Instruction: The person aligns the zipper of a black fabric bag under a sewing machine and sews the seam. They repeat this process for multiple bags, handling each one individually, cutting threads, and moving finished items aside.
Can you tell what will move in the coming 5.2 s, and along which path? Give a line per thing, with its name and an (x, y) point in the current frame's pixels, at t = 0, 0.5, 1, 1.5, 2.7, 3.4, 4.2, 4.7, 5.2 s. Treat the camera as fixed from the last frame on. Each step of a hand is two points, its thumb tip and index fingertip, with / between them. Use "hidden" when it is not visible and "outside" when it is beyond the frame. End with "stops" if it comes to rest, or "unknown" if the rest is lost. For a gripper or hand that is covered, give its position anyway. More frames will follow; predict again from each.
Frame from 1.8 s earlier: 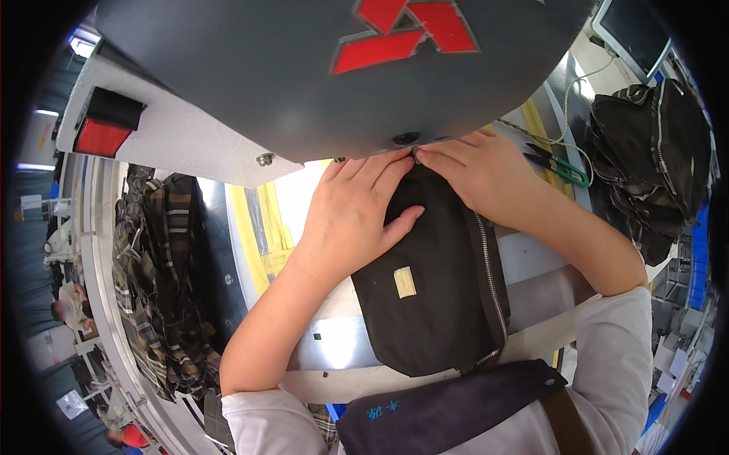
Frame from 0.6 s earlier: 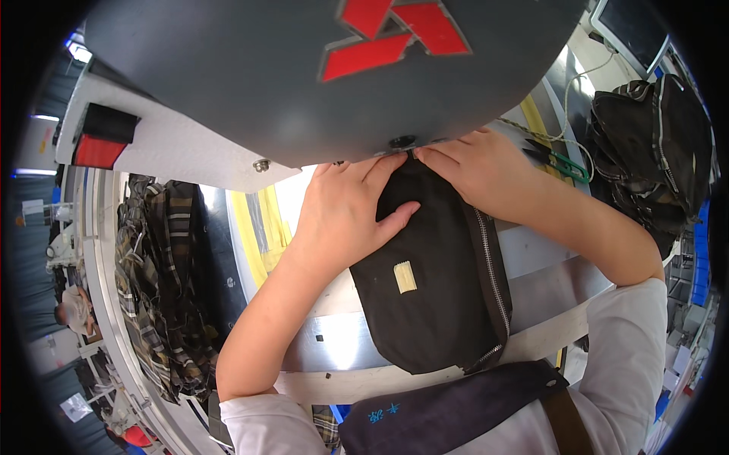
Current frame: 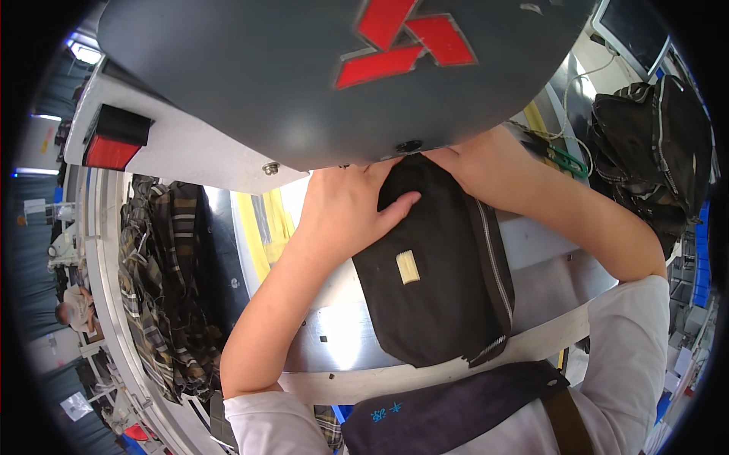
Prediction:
black zippered fabric bag: (433, 260) (433, 261) (440, 270) (439, 269) (430, 265) (417, 327) (412, 323) (419, 318) (425, 328)
green thread snips: (566, 160) (566, 160) (566, 160) (566, 160) (566, 160) (566, 160) (447, 203) (482, 175) (539, 151)
left hand: (404, 195)/(395, 155) (404, 194)/(396, 153) (407, 209)/(402, 170) (409, 205)/(402, 166) (398, 194)/(390, 164) (409, 266)/(414, 246) (411, 263)/(416, 251) (415, 244)/(411, 230) (428, 288)/(426, 291)
right hand: (445, 165)/(429, 144) (445, 164)/(431, 145) (452, 178)/(434, 156) (453, 177)/(435, 156) (446, 164)/(431, 141) (520, 217)/(523, 195) (461, 207)/(462, 193) (464, 194)/(465, 170) (465, 279)/(462, 276)

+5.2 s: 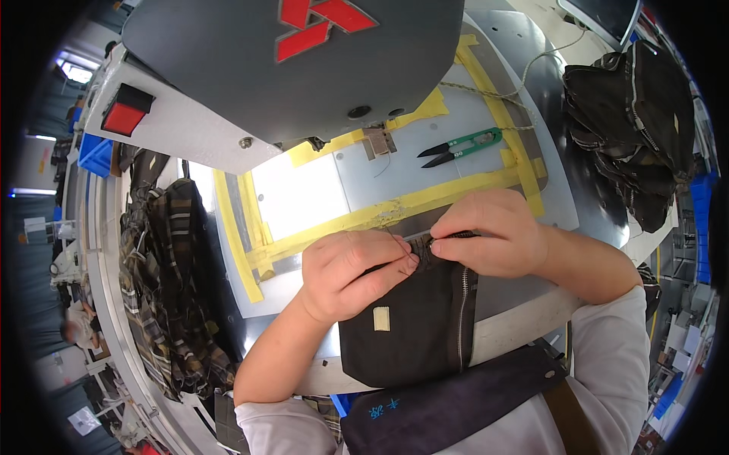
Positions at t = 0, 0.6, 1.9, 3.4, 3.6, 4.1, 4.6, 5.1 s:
black zippered fabric bag: (408, 303) (363, 260) (440, 273) (440, 286) stops
left hand: (409, 263)/(405, 264) (265, 195)/(247, 193) (377, 246)/(372, 221) (394, 214)/(397, 208) (390, 214)/(392, 209) (382, 209)/(379, 209) (393, 219)/(391, 202) (389, 217)/(390, 207)
right hand: (445, 251)/(440, 246) (424, 257)/(401, 228) (434, 177)/(418, 159) (419, 203)/(405, 192) (418, 207)/(409, 202) (426, 225)/(423, 220) (434, 206)/(427, 202) (427, 226)/(425, 222)

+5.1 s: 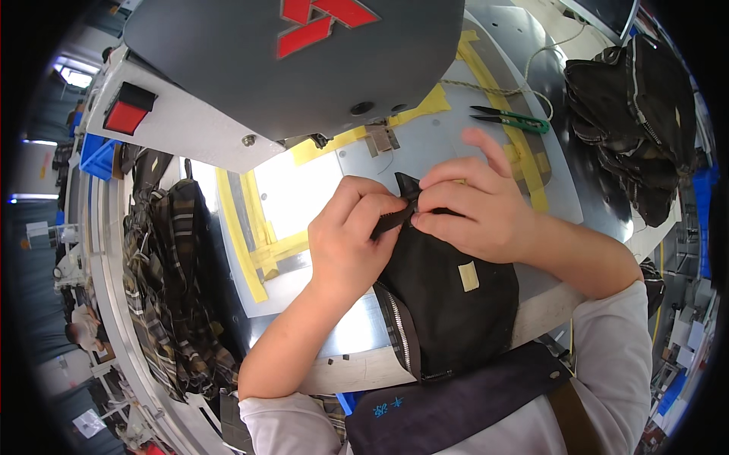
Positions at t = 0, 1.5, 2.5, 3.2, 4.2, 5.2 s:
left hand: (393, 214)/(394, 204) (404, 246)/(411, 232) (409, 224)/(398, 223) (405, 216)/(395, 208) (400, 209)/(397, 200) (404, 226)/(398, 214)
right hand: (431, 222)/(430, 218) (427, 220)/(429, 207) (429, 225)/(432, 216) (425, 215)/(420, 194) (426, 204)/(431, 193) (432, 243)/(445, 240)

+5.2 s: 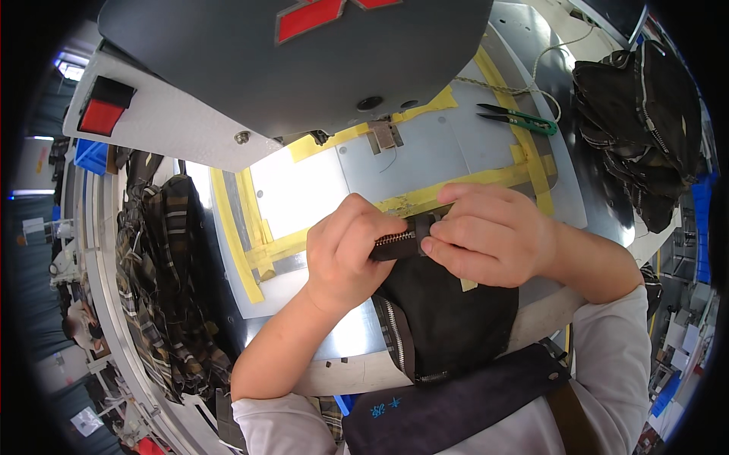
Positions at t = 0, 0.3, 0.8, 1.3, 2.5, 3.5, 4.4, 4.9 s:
black zippered fabric bag: (447, 291) (447, 292) (446, 291) (438, 287) (434, 285) (429, 265) (432, 239) (431, 246)
left hand: (407, 227)/(402, 216) (409, 231)/(413, 217) (406, 227)/(413, 215) (413, 230)/(397, 224) (409, 222)/(396, 222) (371, 161)/(361, 163) (356, 157)/(372, 145) (357, 170)/(379, 151)
right hand: (436, 247)/(451, 244) (436, 246)/(451, 248) (438, 250)/(437, 247) (419, 216)/(423, 200) (419, 209)/(426, 200) (397, 151)/(408, 142) (398, 126)/(401, 117) (397, 131)/(405, 124)

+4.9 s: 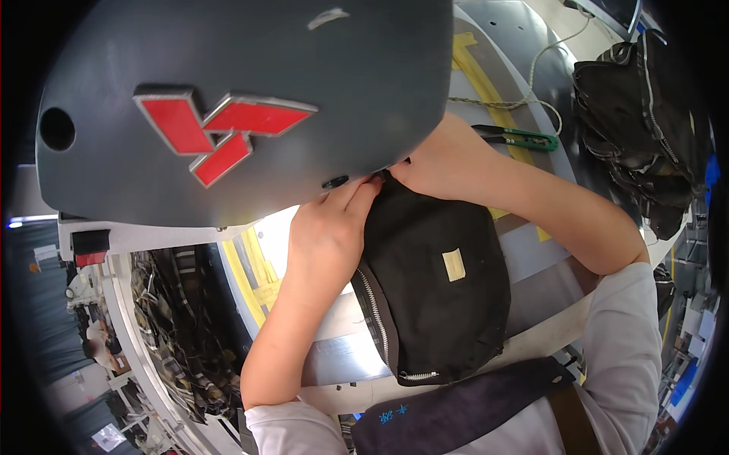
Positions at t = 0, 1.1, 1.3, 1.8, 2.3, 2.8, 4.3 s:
left hand: (351, 206)/(372, 185) (388, 214)/(386, 179) (388, 214)/(385, 177) (391, 215)/(386, 176) (388, 223)/(389, 180) (376, 218)/(375, 181) (360, 211)/(374, 187)
right hand: (390, 161)/(397, 150) (385, 151)/(392, 140) (386, 154)/(394, 149) (410, 158)/(409, 153) (415, 182)/(408, 169) stops

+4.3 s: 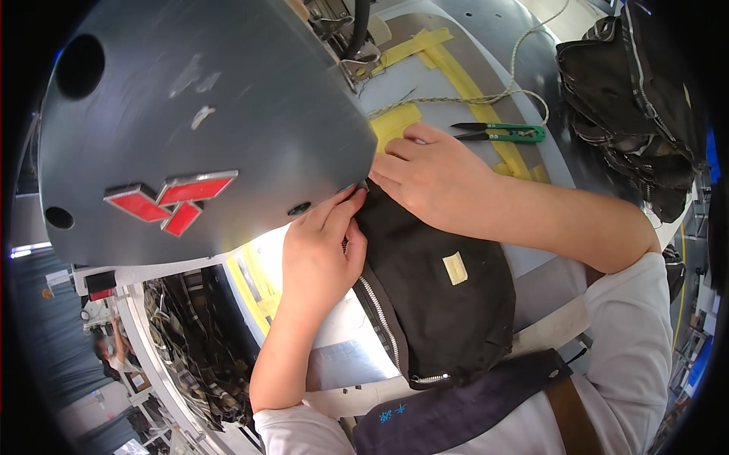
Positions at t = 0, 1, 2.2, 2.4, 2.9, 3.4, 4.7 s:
right hand: (404, 191)/(392, 175) (407, 192)/(400, 179) (402, 179)/(397, 167) (398, 175)/(392, 163) (400, 173)/(393, 162) (407, 194)/(389, 171) (405, 190)/(392, 174)

